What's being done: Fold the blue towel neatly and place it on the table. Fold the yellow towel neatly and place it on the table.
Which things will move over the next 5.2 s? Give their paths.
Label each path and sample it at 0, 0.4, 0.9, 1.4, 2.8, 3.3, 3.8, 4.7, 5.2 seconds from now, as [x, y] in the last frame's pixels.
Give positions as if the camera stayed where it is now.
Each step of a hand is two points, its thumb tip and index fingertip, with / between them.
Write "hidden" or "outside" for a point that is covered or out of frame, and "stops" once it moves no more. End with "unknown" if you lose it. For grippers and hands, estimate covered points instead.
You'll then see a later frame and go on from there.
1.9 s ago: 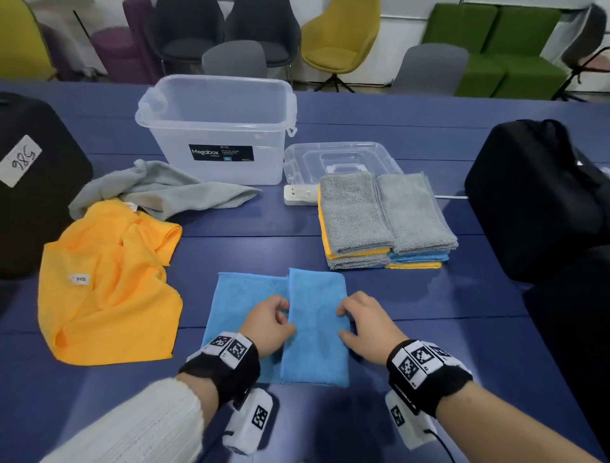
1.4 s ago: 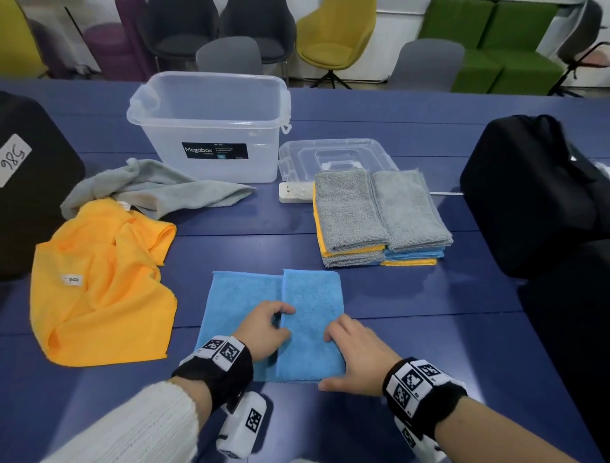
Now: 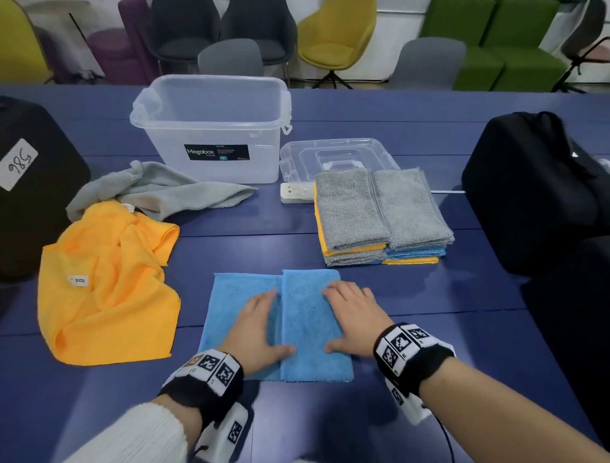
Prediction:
blue towel: [283, 325] [280, 327] [313, 324] [316, 319] [414, 210] [412, 200] [408, 201] [401, 196] [401, 196]
yellow towel: [108, 299] [108, 299] [108, 299] [108, 299] hidden hidden hidden [91, 284] [102, 296]
left hand: [294, 347]/[271, 288] [231, 334]/[218, 319] [322, 313]/[307, 278] [344, 332]/[328, 292] [390, 222]/[379, 173] [399, 218]/[387, 182] [399, 218]/[394, 199] [166, 312]/[166, 279] [158, 320]/[158, 293]
right hand: [322, 347]/[322, 288] [323, 363]/[324, 287] [323, 362]/[323, 288] [345, 300]/[344, 299] [438, 195]/[437, 199] [437, 197]/[435, 178] [429, 206]/[424, 199] [225, 281]/[220, 279] [179, 288]/[180, 292]

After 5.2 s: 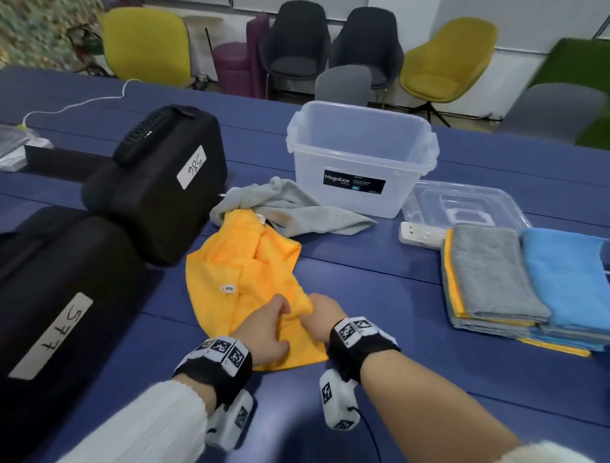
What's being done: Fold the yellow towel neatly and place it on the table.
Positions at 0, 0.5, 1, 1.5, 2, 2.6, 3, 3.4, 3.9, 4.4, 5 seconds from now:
yellow towel: [250, 307] [318, 291] [406, 304] [482, 324] [390, 364] [382, 386] [390, 389] [431, 392] [459, 403] [456, 400] [522, 417]
left hand: [287, 342]/[288, 314] [281, 328]/[274, 317] [304, 247]/[283, 249] [340, 204]/[317, 196] [300, 229]/[281, 233] [267, 332]/[272, 330] [285, 354]/[285, 350] [327, 356]/[325, 349] [333, 354]/[340, 357] [340, 355]/[343, 358] [490, 377]/[478, 355]
right hand: [306, 313]/[308, 317] [410, 277]/[406, 270] [521, 280]/[542, 260] outside [517, 262]/[526, 276] [490, 376]/[494, 375] [501, 412]/[498, 405] [544, 430]/[536, 425] [552, 449]/[562, 455] outside [495, 332]/[494, 330]

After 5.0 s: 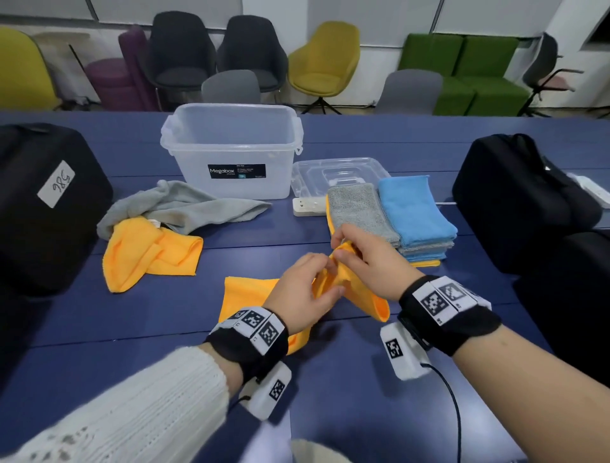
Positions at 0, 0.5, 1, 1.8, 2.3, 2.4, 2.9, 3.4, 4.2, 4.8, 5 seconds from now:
yellow towel: [329, 291] [346, 258] [321, 249] [300, 242] [301, 244] [301, 245] [298, 245] [281, 306] [282, 322] stops
left hand: [342, 287]/[333, 275] [286, 301]/[290, 301] [234, 238]/[229, 251] [188, 208]/[197, 214] [197, 224]/[205, 216] [194, 224]/[201, 217] [191, 221]/[190, 218] [144, 270]/[163, 254] [212, 297]/[201, 270] [212, 305]/[208, 278] [256, 319]/[239, 271]
right hand: [337, 252]/[334, 250] [358, 203]/[359, 204] [406, 202]/[420, 200] [406, 213]/[413, 213] [399, 220]/[406, 219] [399, 222]/[406, 220] [402, 215]/[408, 217] [400, 271]/[401, 264] [370, 289]/[373, 269] [334, 306]/[343, 280] [296, 337]/[316, 280]

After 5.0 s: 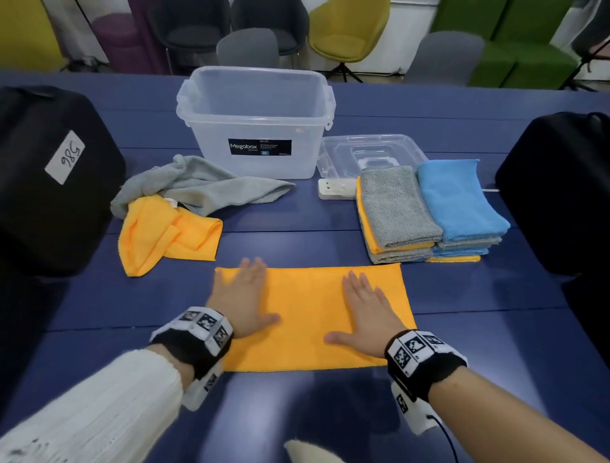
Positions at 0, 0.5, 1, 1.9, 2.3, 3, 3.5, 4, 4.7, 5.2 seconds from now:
yellow towel: [308, 318] [308, 318] [314, 318] [298, 316] [296, 317] [284, 318] [301, 314] [314, 313] stops
left hand: [281, 314]/[263, 261] [277, 378]/[268, 281] [280, 350]/[265, 271] [303, 295]/[306, 285] [296, 315]/[299, 282] [240, 308]/[209, 283] [284, 281]/[261, 225] [328, 311]/[329, 259] [348, 326]/[328, 258] [339, 360]/[333, 333]
right hand: [324, 336]/[345, 274] [340, 374]/[345, 287] [397, 314]/[420, 308] [331, 304]/[330, 296] [333, 332]/[331, 305] [325, 353]/[330, 276] [326, 352]/[330, 276] [327, 352]/[330, 277] [333, 270]/[329, 264] [339, 276]/[342, 261]

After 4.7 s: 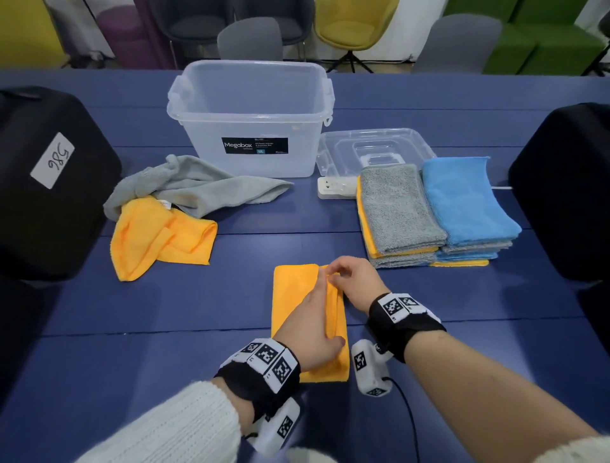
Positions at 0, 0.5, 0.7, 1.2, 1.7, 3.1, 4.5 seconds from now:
yellow towel: [307, 321] [309, 319] [310, 321] [319, 326] [415, 187] [394, 204] [394, 204]
yellow towel: [158, 237] [158, 237] [158, 237] [158, 237] [158, 237] [216, 277] [276, 174]
left hand: [343, 337]/[323, 265] [333, 373]/[327, 343] [338, 357]/[325, 297] [302, 318]/[297, 312] [398, 184]/[390, 166] [257, 307]/[259, 297] [147, 59]/[141, 74]
right hand: [330, 276]/[325, 270] [336, 282]/[340, 266] [362, 270]/[358, 267] [332, 317]/[348, 318] [443, 173]/[448, 173] [265, 281]/[267, 266] [350, 72]/[341, 83]

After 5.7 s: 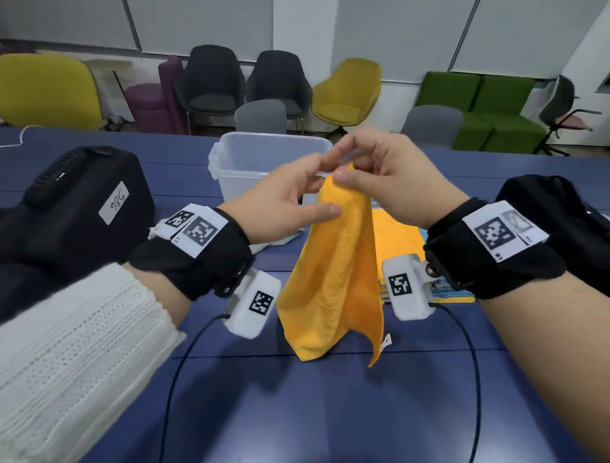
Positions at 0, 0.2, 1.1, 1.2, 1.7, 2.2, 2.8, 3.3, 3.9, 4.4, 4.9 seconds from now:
yellow towel: [334, 267] [328, 248] [259, 262] [264, 247] [268, 303] [277, 344] [285, 336] [285, 331] [297, 338] [308, 338] [318, 355]
left hand: [341, 210]/[346, 173] [321, 211]/[318, 213] [179, 195]/[187, 195] [163, 165]/[179, 164] [167, 309]/[168, 308] [191, 320]/[198, 319] [223, 312]/[228, 305] [208, 296]/[205, 292] [210, 296]/[213, 295] [216, 309]/[213, 299] [238, 307]/[241, 305]
right hand: [334, 172]/[328, 166] [382, 136]/[382, 127] [364, 226]/[363, 233] [378, 177]/[373, 185] [367, 306]/[375, 302] [364, 309]/[372, 316] [361, 314]/[362, 314] [377, 301]/[376, 300] [397, 309]/[406, 314] [415, 324]/[415, 330] [415, 318]/[415, 325]

